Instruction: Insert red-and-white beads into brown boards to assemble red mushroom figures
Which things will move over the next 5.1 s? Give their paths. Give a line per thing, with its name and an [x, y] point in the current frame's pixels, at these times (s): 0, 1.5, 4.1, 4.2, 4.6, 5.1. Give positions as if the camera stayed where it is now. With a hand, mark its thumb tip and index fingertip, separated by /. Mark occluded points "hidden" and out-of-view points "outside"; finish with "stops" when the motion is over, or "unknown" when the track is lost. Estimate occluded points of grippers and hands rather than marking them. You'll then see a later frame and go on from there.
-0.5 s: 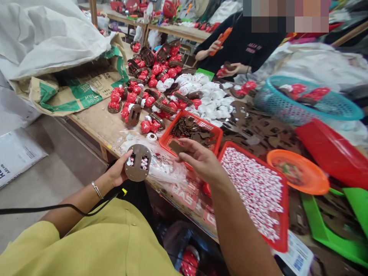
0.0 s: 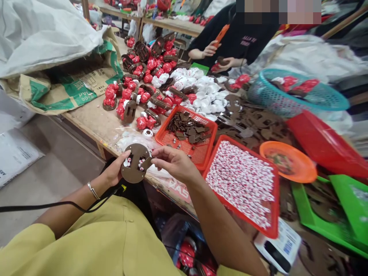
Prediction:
red figure with round brown base: [136, 163] hidden hidden hidden hidden [124, 153]
right hand: [150, 161]/[149, 155] outside [221, 217]/[219, 207] [203, 211]/[202, 203] [183, 208]/[181, 200] [267, 196]/[258, 183]

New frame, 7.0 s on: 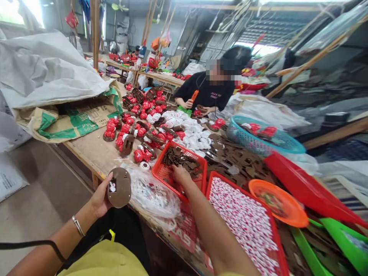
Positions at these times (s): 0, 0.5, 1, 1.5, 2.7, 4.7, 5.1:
red figure with round brown base: [119, 187] [118, 188] [133, 191] [128, 196] [132, 207] hidden hidden
red figure with round brown base: [125, 144] [125, 144] [125, 144] [125, 144] [125, 144] [134, 179] [153, 197]
small brown cover piece: hidden [187, 171] [171, 187] [137, 192] [130, 197] hidden hidden
left hand: [114, 174]/[122, 176] [114, 177]/[121, 177] [124, 180]/[132, 184] [120, 182]/[130, 191] [126, 191]/[133, 191] [135, 178]/[144, 176] [143, 192]/[150, 185]
right hand: [174, 171]/[172, 169] [184, 177]/[185, 169] [173, 186]/[175, 181] [140, 193]/[144, 184] [130, 197]/[127, 192] outside [157, 205]/[163, 188]

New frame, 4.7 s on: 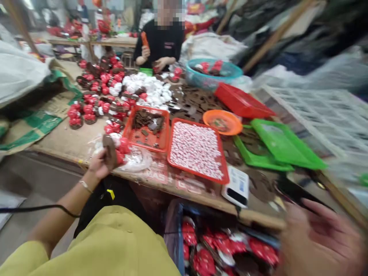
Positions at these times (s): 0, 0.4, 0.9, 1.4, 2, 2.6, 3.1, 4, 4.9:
red figure with round brown base: [112, 152] [122, 158] [122, 167] [116, 169] [119, 163] [115, 155] [113, 155] [111, 157] [110, 159]
pinch of red-and-white beads: hidden hidden hidden [178, 153] [191, 142] [120, 149] [121, 152] [117, 153] [118, 156]
left hand: [106, 149]/[114, 144] [108, 155]/[115, 148] [112, 156]/[116, 153] [116, 159]/[120, 158] [116, 153]/[120, 153] [113, 147]/[113, 147] [110, 148]/[112, 148] [108, 151]/[111, 150] [108, 151]/[110, 151]
right hand: [290, 204]/[307, 195] [123, 160]/[128, 146] [121, 172]/[126, 152] [176, 151]/[176, 150] [190, 133]/[190, 138] [118, 143]/[117, 148] [124, 140]/[123, 142] [117, 152]/[115, 150] [118, 149]/[117, 150]

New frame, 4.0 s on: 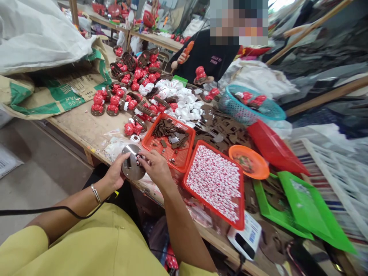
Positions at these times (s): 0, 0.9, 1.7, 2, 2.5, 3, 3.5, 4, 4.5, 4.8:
red figure with round brown base: [133, 162] [132, 164] [134, 166] [134, 166] [134, 163] [120, 160] [125, 164] [120, 162] [118, 161] [123, 163]
pinch of red-and-white beads: [139, 158] [138, 161] [134, 161] [132, 161] [139, 162] [126, 159] stops
left hand: [130, 153]/[131, 152] [129, 153]/[131, 152] [130, 151]/[133, 152] [130, 151]/[135, 155] [126, 150]/[132, 151] [115, 148]/[118, 148] [121, 153]/[124, 156] [115, 151]/[118, 152] [111, 150]/[117, 150] [119, 152]/[120, 153]
right hand: [139, 157]/[137, 154] [142, 155]/[139, 155] [134, 153]/[128, 152] [135, 151]/[126, 149] [162, 150]/[157, 147] [145, 162]/[143, 161] [120, 160]/[116, 161] [147, 161]/[146, 161] [146, 158]/[143, 157] [124, 162]/[122, 155]

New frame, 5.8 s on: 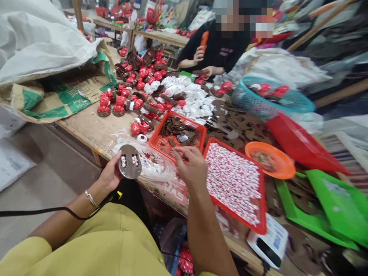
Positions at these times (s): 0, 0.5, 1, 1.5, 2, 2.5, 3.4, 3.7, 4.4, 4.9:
red figure with round brown base: [130, 162] [137, 171] [135, 166] [131, 164] [132, 164] [133, 164] [132, 163] [132, 162] [130, 167] [126, 165]
small brown cover piece: hidden hidden [149, 153] [135, 159] [128, 163] [129, 163] [128, 162] [128, 162] [126, 166] hidden
pinch of red-and-white beads: [135, 160] [144, 170] [142, 166] [136, 165] [138, 162] [138, 161] [137, 161] [138, 160] [137, 166] [134, 164]
left hand: [121, 152]/[125, 151] [132, 157]/[138, 159] [127, 153]/[134, 155] [122, 153]/[129, 155] [125, 153]/[130, 155] [126, 154]/[130, 153] [124, 153]/[129, 154] [124, 153]/[129, 154] [123, 153]/[132, 155] [127, 163]/[127, 156]
right hand: [175, 150]/[173, 148] [172, 143]/[168, 139] [154, 148]/[153, 142] [138, 162]/[136, 157] [132, 168]/[130, 166] [129, 168]/[128, 166] [128, 168]/[126, 166] [125, 169]/[124, 166] [130, 173]/[123, 168] [198, 160]/[194, 155]

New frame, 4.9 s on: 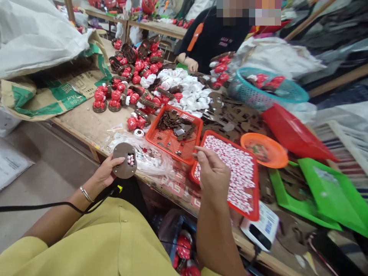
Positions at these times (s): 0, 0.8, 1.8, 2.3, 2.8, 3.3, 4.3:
red figure with round brown base: [124, 160] [121, 160] [128, 158] [130, 160] [127, 155] [132, 160] hidden
small brown cover piece: hidden hidden [142, 155] [137, 155] [133, 154] hidden hidden
left hand: [125, 159]/[124, 151] [121, 154]/[123, 149] [127, 150]/[124, 148] [131, 154]/[126, 151] [126, 152]/[123, 149] [131, 154]/[132, 149] unknown
right hand: [195, 153]/[191, 148] [181, 140]/[181, 138] [145, 157]/[143, 157] [141, 160]/[136, 162] [133, 164]/[130, 155] [149, 157]/[141, 151] unknown

